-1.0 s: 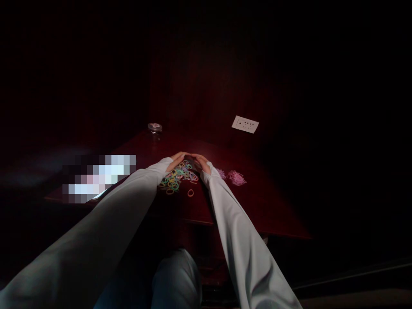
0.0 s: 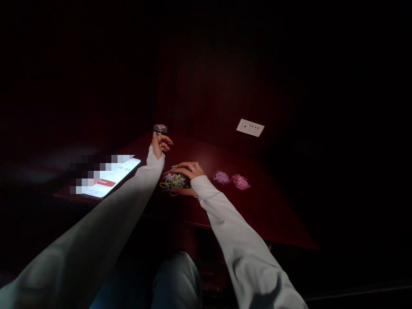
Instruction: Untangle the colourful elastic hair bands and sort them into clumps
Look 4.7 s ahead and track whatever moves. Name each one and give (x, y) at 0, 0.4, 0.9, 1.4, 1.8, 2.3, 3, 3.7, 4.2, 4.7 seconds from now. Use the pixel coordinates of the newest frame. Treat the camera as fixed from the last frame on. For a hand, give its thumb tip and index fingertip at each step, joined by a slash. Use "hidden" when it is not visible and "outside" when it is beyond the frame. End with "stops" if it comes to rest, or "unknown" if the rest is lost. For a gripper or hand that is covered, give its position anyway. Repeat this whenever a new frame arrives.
pile of multicoloured hair bands: (175, 181) (176, 176) (180, 176) (184, 177) stops
left hand: (152, 126)/(168, 141) (160, 128)/(170, 143) (173, 134)/(177, 149) (191, 160)/(193, 161) (192, 168)/(196, 164) (188, 169)/(193, 166) (188, 167)/(193, 167) (188, 160)/(193, 161) (192, 161)/(191, 163) (195, 166)/(189, 168)
right hand: (173, 186)/(173, 172) (176, 176)/(175, 171) (189, 163)/(188, 163) (185, 178)/(185, 165) (189, 171)/(190, 164) (188, 172)/(189, 173) (187, 179)/(189, 177) (190, 172)/(190, 172) (193, 168)/(191, 169) (196, 165)/(195, 166)

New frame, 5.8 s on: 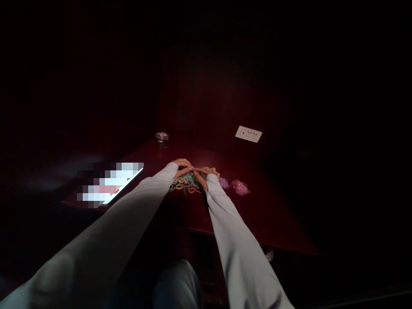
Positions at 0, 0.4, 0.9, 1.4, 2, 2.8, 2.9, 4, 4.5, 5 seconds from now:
single pink hair band: hidden (193, 170) (192, 171) (211, 173) (226, 180) hidden hidden hidden hidden hidden
left hand: (193, 167)/(194, 171) (195, 168)/(196, 171) (195, 166)/(197, 168) (189, 158)/(189, 164) (187, 154)/(187, 162) (185, 152)/(183, 163) (186, 153)/(183, 163) (193, 168)/(187, 171) (193, 169)/(188, 173) (191, 166)/(188, 169)
right hand: (192, 172)/(190, 172) (190, 170)/(189, 172) (189, 172)/(189, 173) (210, 175)/(211, 176) (223, 176)/(224, 179) (189, 173)/(186, 171) (189, 173)/(186, 171) (187, 176)/(188, 174) (188, 173)/(189, 174) (187, 176)/(188, 176)

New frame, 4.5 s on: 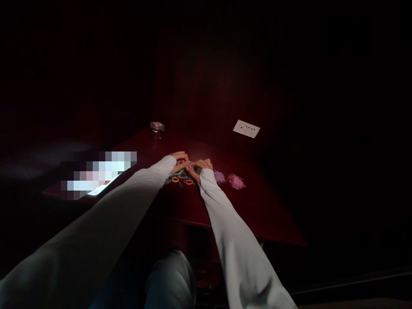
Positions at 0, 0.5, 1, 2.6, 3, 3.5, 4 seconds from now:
right hand: (184, 165)/(186, 166) (184, 169)/(185, 168) (186, 164)/(185, 164) (194, 164)/(193, 164) (193, 164)/(188, 164) (192, 169)/(185, 169) (187, 175)/(180, 171)

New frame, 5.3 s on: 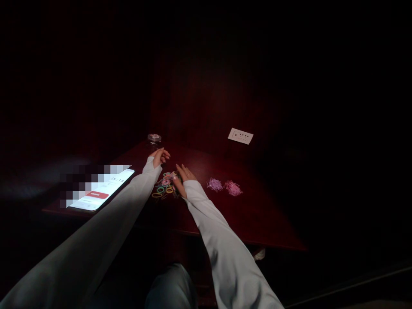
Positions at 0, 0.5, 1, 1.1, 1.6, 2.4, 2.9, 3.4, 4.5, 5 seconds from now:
pile of multicoloured hair bands: (167, 185) (176, 184) (176, 187) (175, 186) (175, 184) (176, 183) (176, 183) (176, 183) (176, 193) (174, 192)
left hand: (164, 147)/(167, 155) (177, 163)/(179, 166) (182, 165)/(185, 169) (180, 164)/(185, 168) (168, 175)/(170, 174) (169, 200)/(163, 176) (167, 198)/(165, 177) (171, 197)/(170, 173) (177, 180)/(181, 172) (172, 169)/(179, 176)
right hand: (173, 176)/(177, 164) (182, 172)/(182, 166) (180, 175)/(179, 168) (183, 173)/(181, 168) (189, 196)/(188, 185) (188, 230)/(191, 200) (190, 226)/(190, 198) (192, 197)/(195, 186) (192, 175)/(184, 179) (191, 184)/(186, 180)

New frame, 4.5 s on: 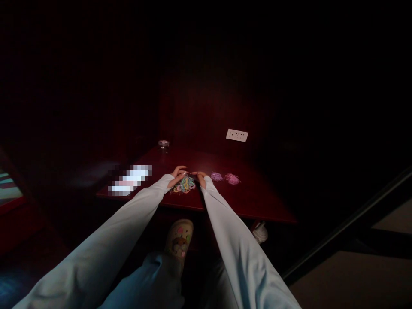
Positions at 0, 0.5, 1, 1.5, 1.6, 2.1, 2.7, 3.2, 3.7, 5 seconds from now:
left hand: (184, 173)/(187, 168) (179, 165)/(186, 172) (185, 171)/(189, 176) (179, 170)/(184, 172) (181, 172)/(184, 174) (183, 177)/(186, 177) (179, 177)/(184, 176) (184, 180)/(187, 177) (190, 187)/(193, 176) (190, 193)/(194, 187)
right hand: (196, 170)/(190, 174) (196, 177)/(192, 175) (191, 179)/(192, 182) (197, 178)/(195, 181) (198, 178)/(195, 181) (193, 180)/(192, 183) (185, 178)/(185, 178) (195, 172)/(194, 174) (211, 170)/(212, 174) (189, 179)/(192, 182)

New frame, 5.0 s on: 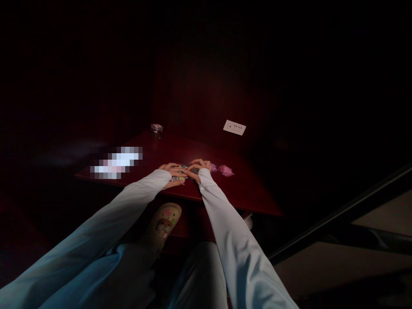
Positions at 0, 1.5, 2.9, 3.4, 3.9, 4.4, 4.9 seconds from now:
left hand: (183, 181)/(188, 176) (170, 152)/(179, 155) (177, 163)/(181, 165) (176, 164)/(180, 164) (175, 164)/(180, 164) (171, 167)/(179, 163) (171, 167)/(179, 163)
right hand: (183, 168)/(185, 171) (182, 168)/(181, 168) (199, 158)/(198, 162) (203, 154)/(200, 159) (183, 167)/(183, 167) (178, 167)/(179, 167) (175, 170)/(177, 169)

